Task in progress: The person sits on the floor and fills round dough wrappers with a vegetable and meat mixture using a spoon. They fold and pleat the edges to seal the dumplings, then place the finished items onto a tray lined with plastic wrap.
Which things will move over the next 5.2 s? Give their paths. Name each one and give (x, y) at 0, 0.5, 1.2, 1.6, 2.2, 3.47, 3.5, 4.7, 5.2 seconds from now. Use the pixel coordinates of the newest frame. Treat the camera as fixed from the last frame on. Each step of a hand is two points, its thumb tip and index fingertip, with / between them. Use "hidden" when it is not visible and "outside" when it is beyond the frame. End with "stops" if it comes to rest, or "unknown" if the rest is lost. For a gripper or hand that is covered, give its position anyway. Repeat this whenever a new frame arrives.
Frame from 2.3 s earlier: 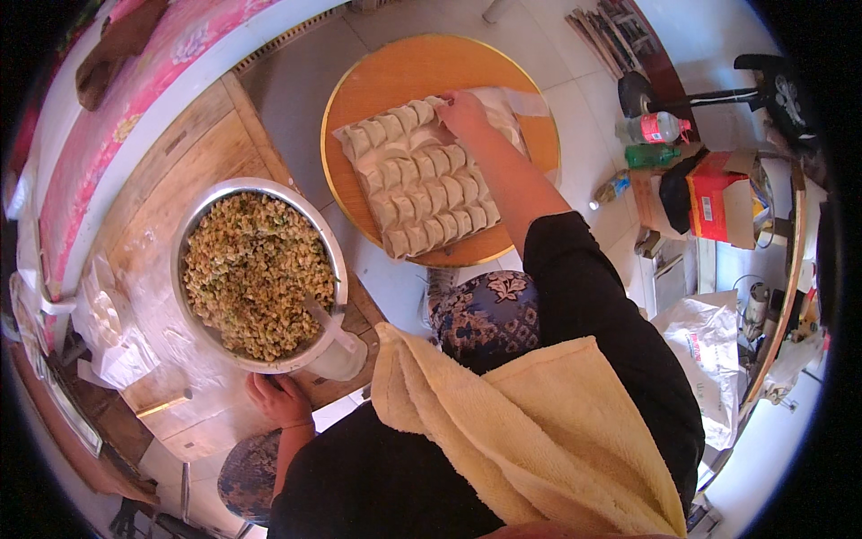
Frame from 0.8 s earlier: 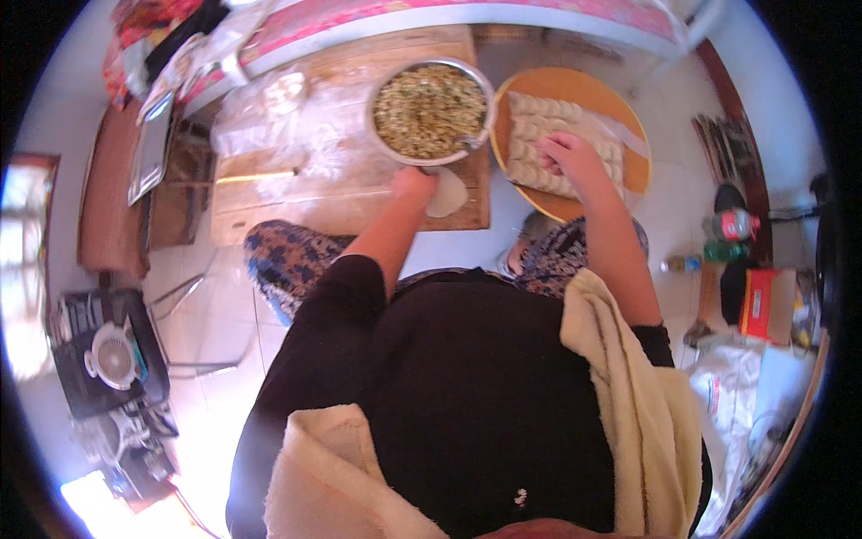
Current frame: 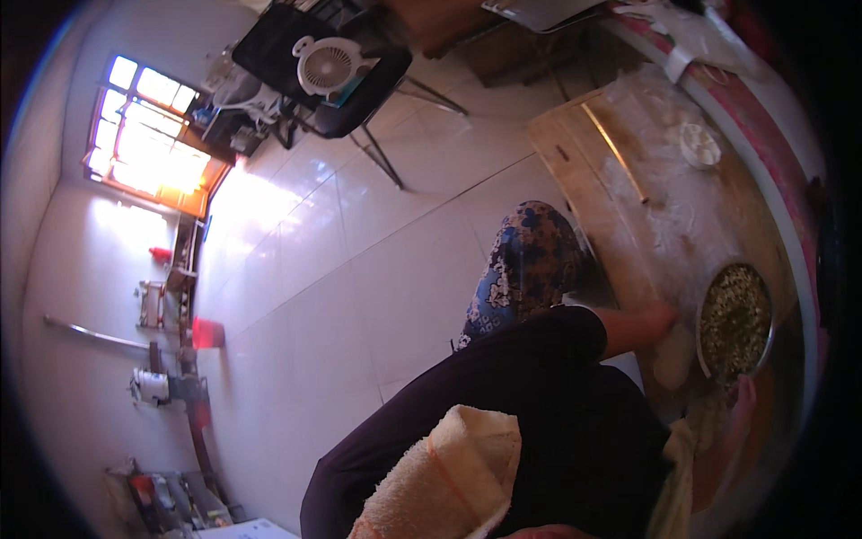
round dough wrapper folded into a dumpling: hidden hidden (645, 220) (658, 239) (652, 243) (667, 312) (665, 312) (698, 305) (726, 324)
flat metal spoon: hidden hidden hidden hidden hidden (758, 377) (758, 376) (730, 352) (729, 348)
left hand: (666, 329)/(669, 326) (634, 245)/(630, 239) (638, 184)/(659, 186) (649, 197)/(664, 201) (647, 195)/(664, 201) (665, 274)/(678, 293) (664, 275)/(677, 293) (693, 272)/(706, 285) (717, 290)/(731, 303)
right hand: (744, 378)/(739, 377) (749, 386)/(747, 380) (721, 364)/(729, 357) (727, 367)/(735, 357) (726, 361)/(732, 352) (742, 393)/(747, 385) (743, 390)/(748, 382) (724, 365)/(726, 352) (706, 378)/(719, 359)

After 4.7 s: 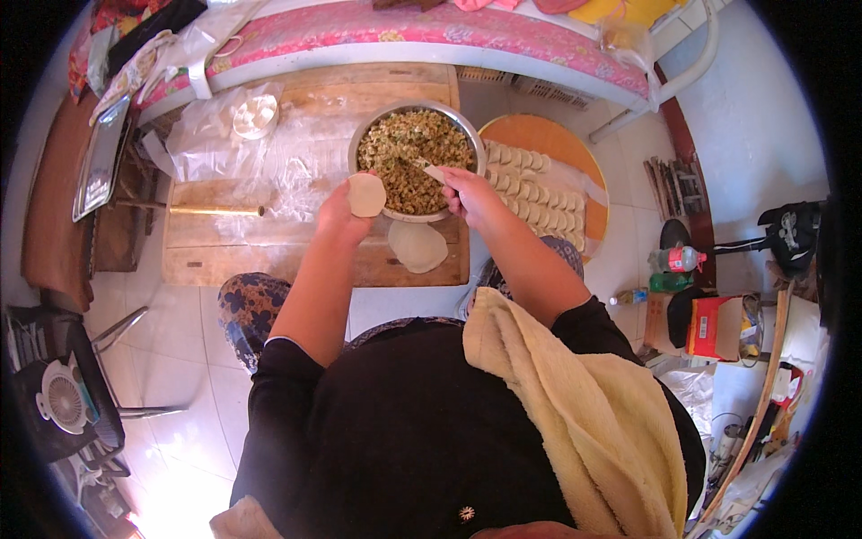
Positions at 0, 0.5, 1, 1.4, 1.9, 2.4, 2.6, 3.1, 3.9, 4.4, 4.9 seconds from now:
round dough wrapper folded into a dumpling: (365, 194) (400, 168) (377, 183) (362, 186) (377, 181) (381, 180) (374, 184) (370, 184) (368, 188) (383, 184) (385, 183)
flat metal spoon: (428, 170) (412, 179) (433, 165) (426, 179) (425, 170) (420, 174) (439, 170) (427, 168) (424, 170) (403, 188) (416, 197)
left hand: (346, 181)/(364, 171) (375, 161)/(395, 149) (354, 173)/(374, 158) (340, 179)/(360, 162) (354, 172)/(375, 158) (356, 170)/(379, 156) (351, 173)/(372, 159) (350, 173)/(368, 160) (346, 179)/(365, 165) (359, 173)/(382, 160) (355, 173)/(385, 156)
right hand: (445, 176)/(436, 169) (439, 204)/(428, 185) (454, 175)/(448, 166) (442, 182)/(434, 179) (450, 180)/(437, 172) (450, 194)/(441, 179) (455, 177)/(451, 171) (458, 177)/(446, 174) (450, 176)/(439, 174) (438, 211)/(422, 194) (439, 205)/(427, 200)

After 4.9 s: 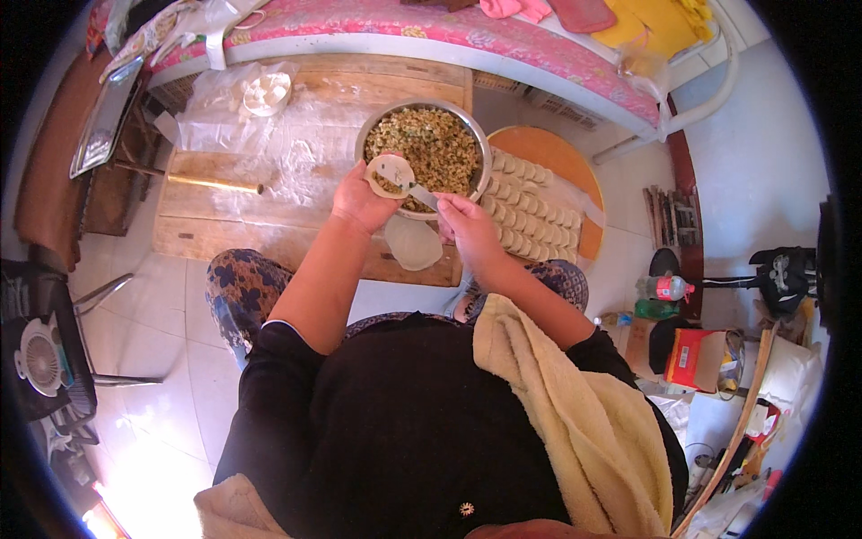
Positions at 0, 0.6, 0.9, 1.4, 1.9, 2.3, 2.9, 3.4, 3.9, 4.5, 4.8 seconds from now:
round dough wrapper folded into a dumpling: (389, 177) (365, 176) (359, 207) (351, 253) (355, 283) (352, 292) (338, 284) (332, 295) (328, 302) (332, 273) (326, 271)
flat metal spoon: (419, 194) (455, 188) hidden hidden hidden hidden hidden hidden hidden hidden hidden
left hand: (360, 163)/(393, 149) (321, 162)/(364, 146) (305, 171)/(366, 173) (310, 224)/(367, 216) (376, 299)/(346, 219) (373, 304)/(338, 223) (350, 292)/(349, 260) (337, 293)/(348, 267) (336, 296)/(349, 276) (334, 282)/(332, 258) (322, 274)/(326, 257)
right hand: (442, 205)/(430, 198) (484, 203)/(477, 202) (442, 222)/(447, 200) (376, 269)/(381, 265) (368, 288)/(360, 243) (361, 295)/(356, 273) (347, 287)/(338, 275) (329, 295)/(325, 284) (321, 297)/(304, 289) (358, 260)/(348, 222) (336, 293)/(328, 262)

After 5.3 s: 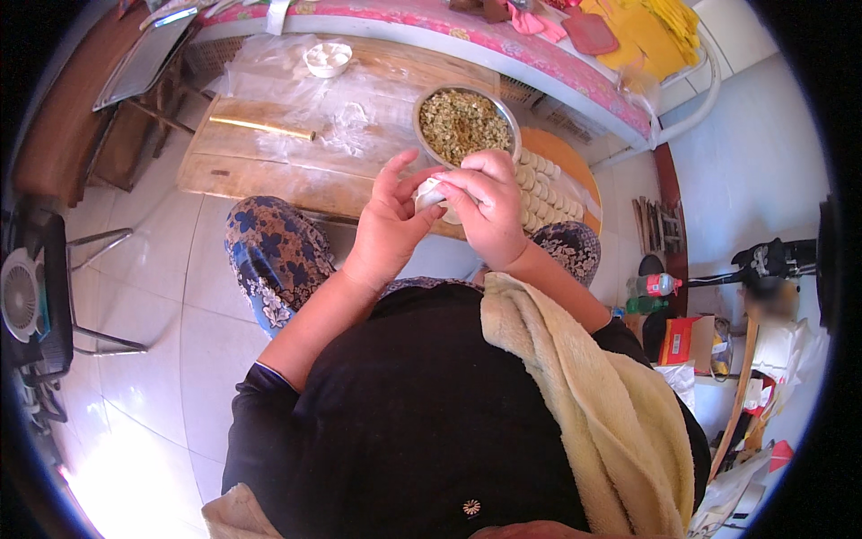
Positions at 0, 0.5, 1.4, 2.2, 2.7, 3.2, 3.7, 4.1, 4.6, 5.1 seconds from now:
round dough wrapper folded into a dumpling: (428, 194) (429, 201) (437, 191) (445, 204) (448, 202) (454, 207) (536, 210) (605, 214) (550, 186) (545, 184)
left hand: (438, 208)/(417, 153) (451, 209)/(452, 170) (447, 196)/(452, 168) (465, 213)/(471, 170) (468, 217)/(472, 164) (471, 222)/(478, 183) (438, 191)/(438, 182) (369, 186)/(365, 175) stops
right hand: (445, 187)/(446, 172) (441, 196)/(432, 178) (468, 195)/(471, 183) (461, 212)/(460, 196) (459, 218)/(460, 205) (467, 215)/(472, 202) (536, 188)/(521, 186) (607, 205)/(602, 202) (553, 188)/(553, 184) (554, 185)/(552, 183)

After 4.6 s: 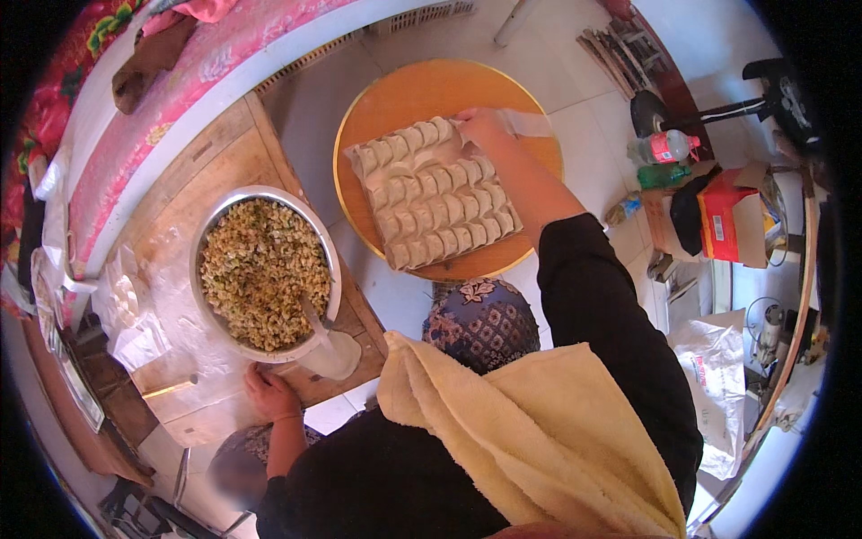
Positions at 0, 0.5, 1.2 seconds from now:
left hand: (264, 370)/(255, 362) (264, 372)/(254, 363) (298, 336)/(291, 341)
right hand: (462, 127)/(459, 118) (460, 122)/(457, 118) (365, 286)/(357, 273)

